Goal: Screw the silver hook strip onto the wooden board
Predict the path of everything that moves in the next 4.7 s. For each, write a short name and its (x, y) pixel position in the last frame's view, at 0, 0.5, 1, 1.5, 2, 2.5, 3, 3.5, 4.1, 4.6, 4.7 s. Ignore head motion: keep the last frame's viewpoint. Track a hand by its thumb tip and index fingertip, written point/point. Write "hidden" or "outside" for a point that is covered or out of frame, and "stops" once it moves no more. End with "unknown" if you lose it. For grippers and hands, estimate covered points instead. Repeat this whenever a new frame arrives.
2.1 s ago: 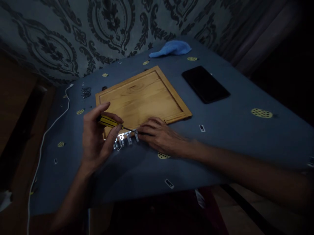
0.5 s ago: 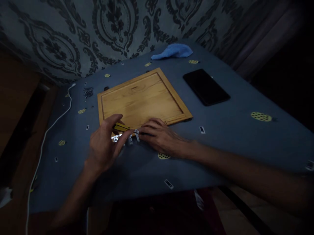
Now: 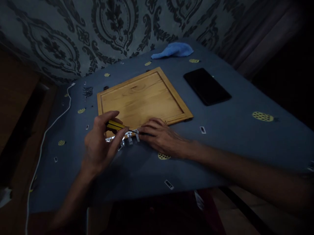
left hand: (126, 128)/(117, 113) (127, 128)/(121, 114) (128, 130)/(125, 115) (128, 129)/(123, 114) (129, 130)/(124, 114) (127, 131)/(127, 116) (127, 131)/(118, 108) (124, 129)/(117, 109) (128, 129)/(127, 115) stops

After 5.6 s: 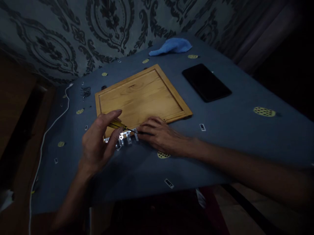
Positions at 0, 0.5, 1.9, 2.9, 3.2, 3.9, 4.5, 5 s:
yellow and black screwdriver: (121, 126) (123, 127) (125, 128) (124, 129) (118, 136) (117, 135) (120, 135) (122, 127)
left hand: (120, 129)/(120, 111) (122, 131)/(124, 114) (127, 133)/(129, 117) (125, 128)/(128, 116) (122, 136)/(116, 124) (123, 133)/(115, 119) (128, 134)/(122, 121) (126, 126)/(122, 110)

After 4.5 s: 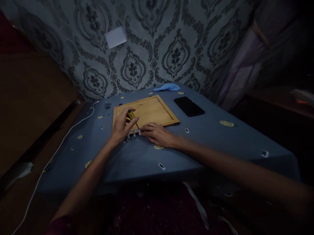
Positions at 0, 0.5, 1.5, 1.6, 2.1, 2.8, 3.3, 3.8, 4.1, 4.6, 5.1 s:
yellow and black screwdriver: (133, 119) (135, 115) (137, 113) (138, 112) (138, 111) (139, 110) (137, 111) (138, 113) (137, 111) (138, 113) (138, 114)
left hand: (138, 118)/(136, 111) (138, 115)/(137, 106) (140, 121)/(139, 103) (141, 119)/(139, 102) (140, 118)/(141, 101) (140, 118)/(145, 101) (139, 116)/(140, 100) (140, 119)/(141, 103) (137, 115)/(139, 100) (138, 119)/(140, 103) (138, 120)/(141, 105)

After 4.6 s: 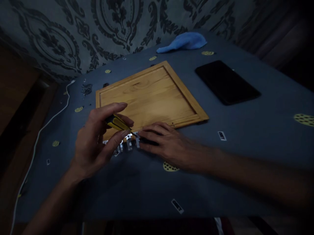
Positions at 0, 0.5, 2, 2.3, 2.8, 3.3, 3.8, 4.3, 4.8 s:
yellow and black screwdriver: (124, 127) (124, 128) (127, 130) (126, 128) (119, 121) (123, 124) stops
left hand: (127, 133)/(126, 104) (128, 135)/(126, 109) (133, 139)/(137, 110) (133, 138)/(134, 110) (122, 124)/(119, 98) (125, 126)/(126, 105) (127, 128)/(128, 106) (130, 126)/(133, 101) (127, 126)/(130, 100)

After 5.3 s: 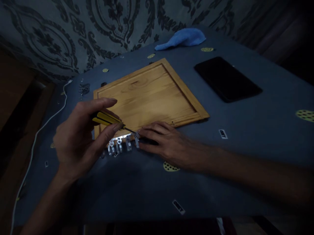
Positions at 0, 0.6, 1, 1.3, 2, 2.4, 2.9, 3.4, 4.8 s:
yellow and black screwdriver: (116, 123) (120, 127) (121, 129) (121, 131) (120, 130) (123, 133) (121, 135) (115, 129) (122, 129)
left hand: (119, 123)/(116, 98) (126, 129)/(123, 107) (127, 129)/(129, 111) (127, 135)/(135, 112) (126, 133)/(129, 112) (130, 138)/(135, 117) (127, 140)/(136, 119) (118, 131)/(120, 105) (125, 135)/(133, 112)

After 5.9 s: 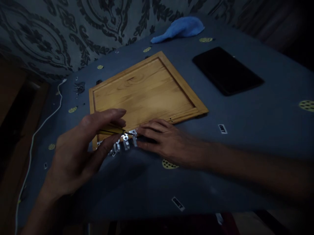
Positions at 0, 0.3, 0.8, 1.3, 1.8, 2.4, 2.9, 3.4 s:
yellow and black screwdriver: (116, 131) (117, 132) (118, 132) (115, 131) (116, 132) (115, 133) (108, 118) (109, 122)
left hand: (119, 140)/(124, 111) (119, 139)/(122, 113) (121, 139)/(122, 113) (119, 139)/(117, 111) (121, 140)/(123, 115) (117, 139)/(123, 115) (113, 118)/(103, 111) (110, 123)/(104, 117)

